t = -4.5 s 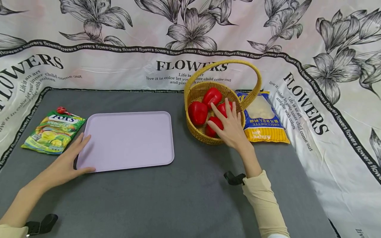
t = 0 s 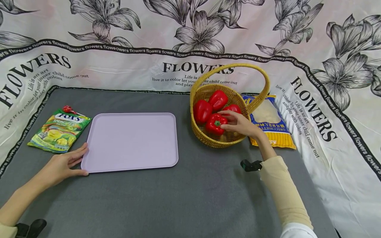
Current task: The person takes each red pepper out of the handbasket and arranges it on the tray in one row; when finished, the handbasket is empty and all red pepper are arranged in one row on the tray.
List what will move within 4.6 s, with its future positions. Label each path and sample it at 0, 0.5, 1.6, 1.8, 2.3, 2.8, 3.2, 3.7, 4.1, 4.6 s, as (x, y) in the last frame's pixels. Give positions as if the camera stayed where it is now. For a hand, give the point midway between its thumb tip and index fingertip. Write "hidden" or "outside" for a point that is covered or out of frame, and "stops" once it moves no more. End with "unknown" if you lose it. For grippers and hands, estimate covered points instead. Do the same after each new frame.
right hand: (222, 120) (222, 118) (226, 128) (221, 129) (217, 127) (217, 125) (215, 126) (216, 125) (217, 123) (220, 122)

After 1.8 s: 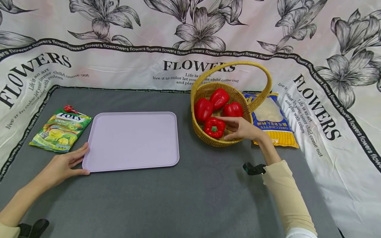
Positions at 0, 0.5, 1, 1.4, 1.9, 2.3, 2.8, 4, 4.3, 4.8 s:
red bell pepper: (215, 128) (214, 127) (213, 125) (213, 125) (213, 124) (214, 123) (217, 124) (202, 116) (191, 114) (176, 114)
right hand: (222, 128) (218, 126) (218, 124) (216, 125) (217, 124) (218, 122) (221, 121) (206, 113) (196, 111) (181, 109)

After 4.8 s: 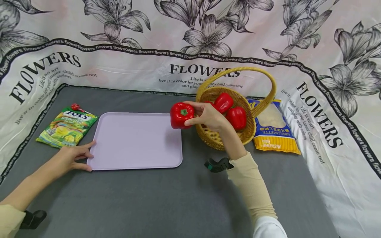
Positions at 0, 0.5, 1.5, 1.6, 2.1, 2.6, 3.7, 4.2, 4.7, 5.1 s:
red bell pepper: (182, 116) (170, 116) (164, 120) (163, 120) (159, 120) (152, 119) (139, 116) (132, 116) (130, 113) (125, 112)
right hand: (187, 111) (175, 111) (168, 116) (167, 116) (163, 116) (156, 116) (143, 112) (137, 111) (136, 109) (131, 108)

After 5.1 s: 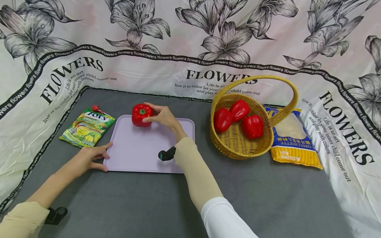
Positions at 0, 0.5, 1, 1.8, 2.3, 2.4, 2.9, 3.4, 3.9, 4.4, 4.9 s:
red bell pepper: (142, 115) (136, 114) (131, 113) (129, 115) (125, 114) stops
right hand: (147, 111) (141, 110) (137, 109) (136, 111) (132, 110) (132, 110) (130, 110) (130, 110) (143, 108) (153, 110) (160, 115)

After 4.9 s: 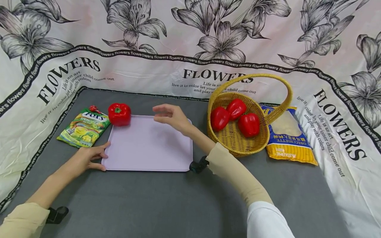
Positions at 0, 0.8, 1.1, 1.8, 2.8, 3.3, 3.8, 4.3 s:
right hand: (158, 115) (193, 114) (206, 115) (235, 109) (229, 117) (226, 116) (227, 115) (225, 117)

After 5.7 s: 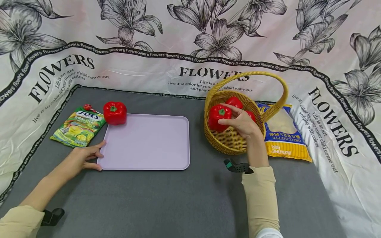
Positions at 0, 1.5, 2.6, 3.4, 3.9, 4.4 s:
red bell pepper: (220, 118) (195, 116) (173, 114) (165, 114) (156, 113) (153, 112)
right hand: (221, 112) (198, 110) (176, 109) (167, 110) (157, 109) (155, 110)

